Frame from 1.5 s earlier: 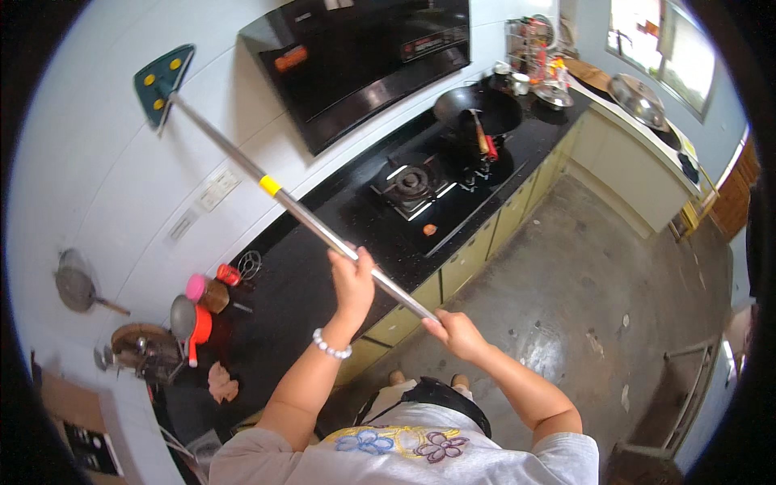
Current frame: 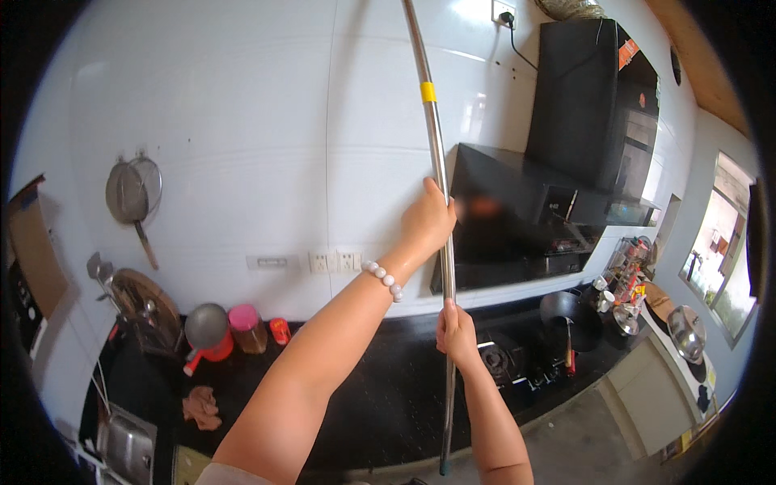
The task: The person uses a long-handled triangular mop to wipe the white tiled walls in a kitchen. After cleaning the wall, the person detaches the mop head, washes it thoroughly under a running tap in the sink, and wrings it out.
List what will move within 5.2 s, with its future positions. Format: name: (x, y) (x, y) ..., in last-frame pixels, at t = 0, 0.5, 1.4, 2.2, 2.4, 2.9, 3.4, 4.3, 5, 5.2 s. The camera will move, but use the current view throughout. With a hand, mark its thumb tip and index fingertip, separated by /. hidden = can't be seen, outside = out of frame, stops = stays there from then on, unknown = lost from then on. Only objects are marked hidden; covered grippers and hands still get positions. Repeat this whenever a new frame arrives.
long-handled triangular mop: (439, 164) (464, 300) (466, 228) (449, 216) (418, 259) (408, 232) (370, 54) (390, 278) (436, 131) (436, 110)
left hand: (449, 200)/(430, 191) (478, 354)/(460, 347) (478, 188)/(461, 175) (453, 170)/(430, 167) (434, 293)/(416, 287) (432, 270)/(413, 267) outside/(358, 10) (408, 332)/(393, 327) (443, 121)/(422, 114) (445, 81)/(424, 77)
right hand: (448, 300)/(441, 326) (469, 425)/(463, 439) (462, 304)/(451, 335) (455, 288)/(445, 320) (436, 386)/(431, 397) (440, 387)/(438, 400) (368, 72)/(377, 124) (419, 428)/(419, 435) (437, 232)/(429, 263) (434, 170)/(425, 203)

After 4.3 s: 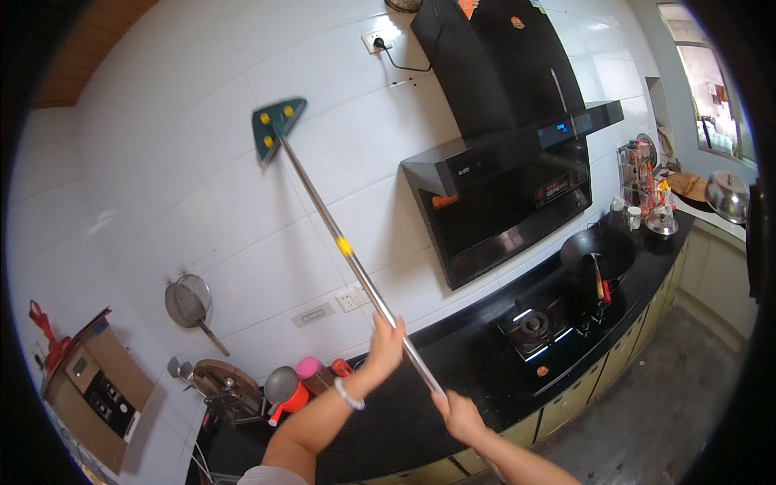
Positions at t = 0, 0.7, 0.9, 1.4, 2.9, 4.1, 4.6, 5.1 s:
long-handled triangular mop: (367, 285) (351, 173) (348, 158) (395, 226) (395, 465) outside outside hidden
gray triangular mop pad: hidden hidden hidden hidden (237, 328) (353, 416) outside hidden
left hand: (400, 320)/(390, 321) (356, 162)/(344, 165) (345, 134)/(335, 137) (387, 192)/(377, 195) (345, 431)/(350, 443) outside outside unknown
right hand: (435, 396)/(445, 406) (381, 240)/(390, 264) (364, 199)/(371, 224) (409, 268)/(417, 289) outside outside outside unknown

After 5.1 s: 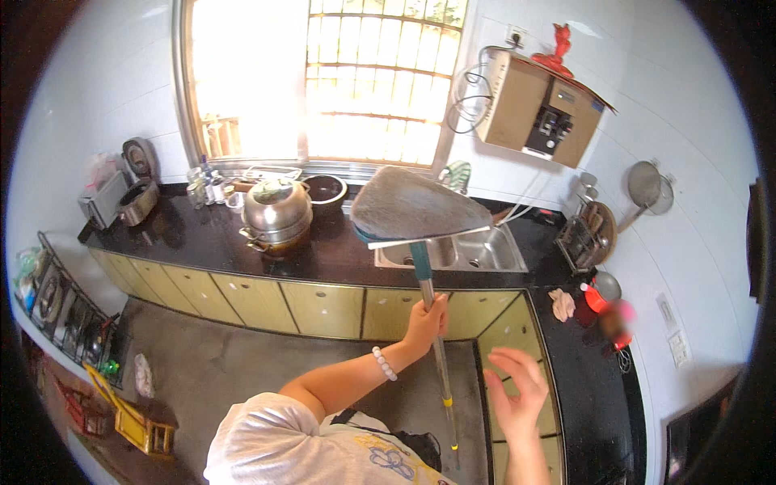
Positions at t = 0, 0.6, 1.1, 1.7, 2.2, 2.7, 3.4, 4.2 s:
long-handled triangular mop: (438, 346) (364, 306) (328, 293) (307, 290) (183, 274) (160, 283) (198, 271) (221, 291)
gray triangular mop pad: (415, 205) (372, 175) (295, 168) (331, 146) (408, 146) (388, 245) (403, 246) (350, 210)
left hand: (444, 295)/(439, 311) (384, 284)/(376, 299) (343, 260)/(344, 272) (320, 270)/(312, 284) (170, 233)/(169, 252) (157, 249)/(158, 258) (204, 281)/(201, 286) (227, 298)/(223, 300)
right hand: (490, 370)/(499, 357) (305, 213)/(300, 190) (279, 190)/(282, 172) (386, 108)/(374, 111) (453, 128)/(444, 124) (431, 229)/(426, 227) (430, 232)/(438, 236) (375, 203)/(374, 203)

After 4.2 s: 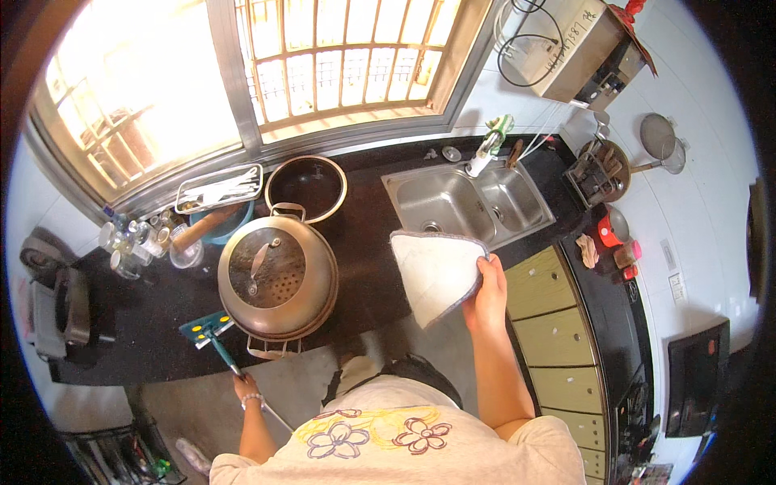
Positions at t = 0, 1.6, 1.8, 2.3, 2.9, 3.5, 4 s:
long-handled triangular mop: (233, 366) (301, 436) stops
gray triangular mop pad: (436, 274) (480, 217) (454, 204) (469, 205) (538, 269) (524, 351) (510, 401)
yellow-green cabinet door: hidden hidden hidden hidden hidden (538, 298) (449, 320)
left hand: (245, 373)/(242, 376) (470, 216)/(470, 220) (462, 203)/(457, 204) (476, 210)/(460, 207) (543, 290)/(525, 278) unknown
right hand: (482, 261)/(475, 256) (510, 246)/(507, 233) (516, 229)/(516, 223) (497, 239)/(493, 234) (470, 291)/(464, 299) (470, 267)/(465, 267) (496, 324)/(490, 330)

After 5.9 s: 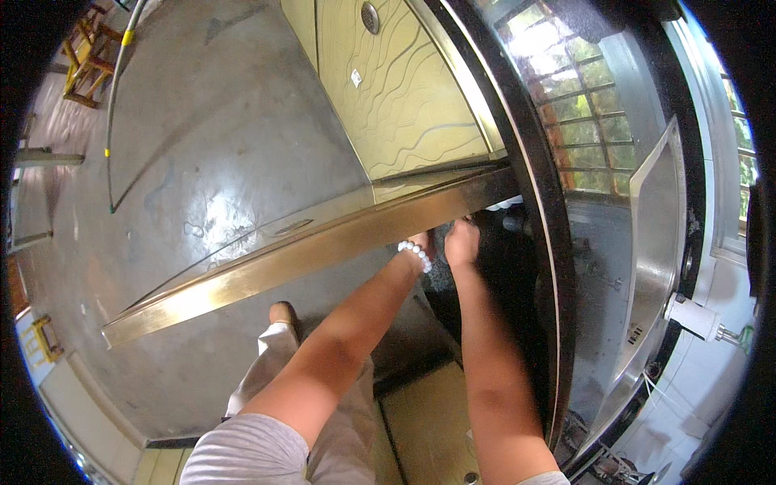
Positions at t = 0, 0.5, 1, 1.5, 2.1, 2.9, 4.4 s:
gray triangular mop pad: (440, 255) (352, 321) outside hidden (689, 345) (687, 297) (689, 295)
yellow-green cabinet door: (309, 246) (309, 246) (333, 229) (408, 276) hidden hidden hidden
left hand: (429, 220)/(437, 221) (325, 322)/(347, 321) outside/(157, 474) unknown
right hand: (459, 232)/(458, 222) (414, 280)/(415, 254) (255, 332)/(271, 290) (407, 424)/(431, 395) (632, 402)/(650, 384) (642, 334)/(650, 330) (636, 323)/(633, 322)

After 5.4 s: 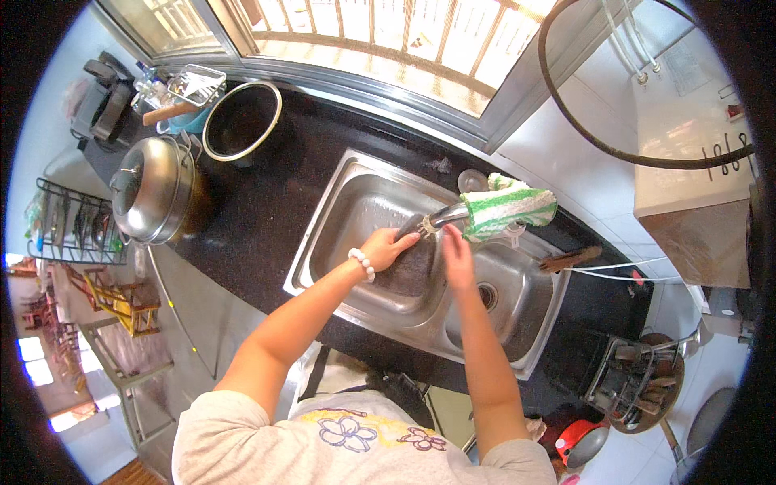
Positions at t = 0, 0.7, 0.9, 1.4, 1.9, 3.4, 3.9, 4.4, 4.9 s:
gray triangular mop pad: (410, 261) (405, 240) (402, 246) (420, 243) (416, 257) (406, 234) (394, 248) (414, 240) (416, 243)
left hand: (414, 240)/(410, 242) (391, 228)/(390, 222) (388, 216)/(389, 217) (417, 222)/(421, 233) (417, 233)/(421, 236) (395, 235)/(395, 227) (390, 223)/(406, 226) (403, 218)/(410, 227) (413, 236)/(416, 222)
right hand: (444, 241)/(448, 230) (430, 212)/(426, 211) (418, 227)/(424, 215) (420, 218)/(422, 230) (425, 218)/(422, 225) (405, 218)/(415, 205) (392, 218)/(400, 222) (397, 239)/(405, 221) (434, 217)/(429, 218)

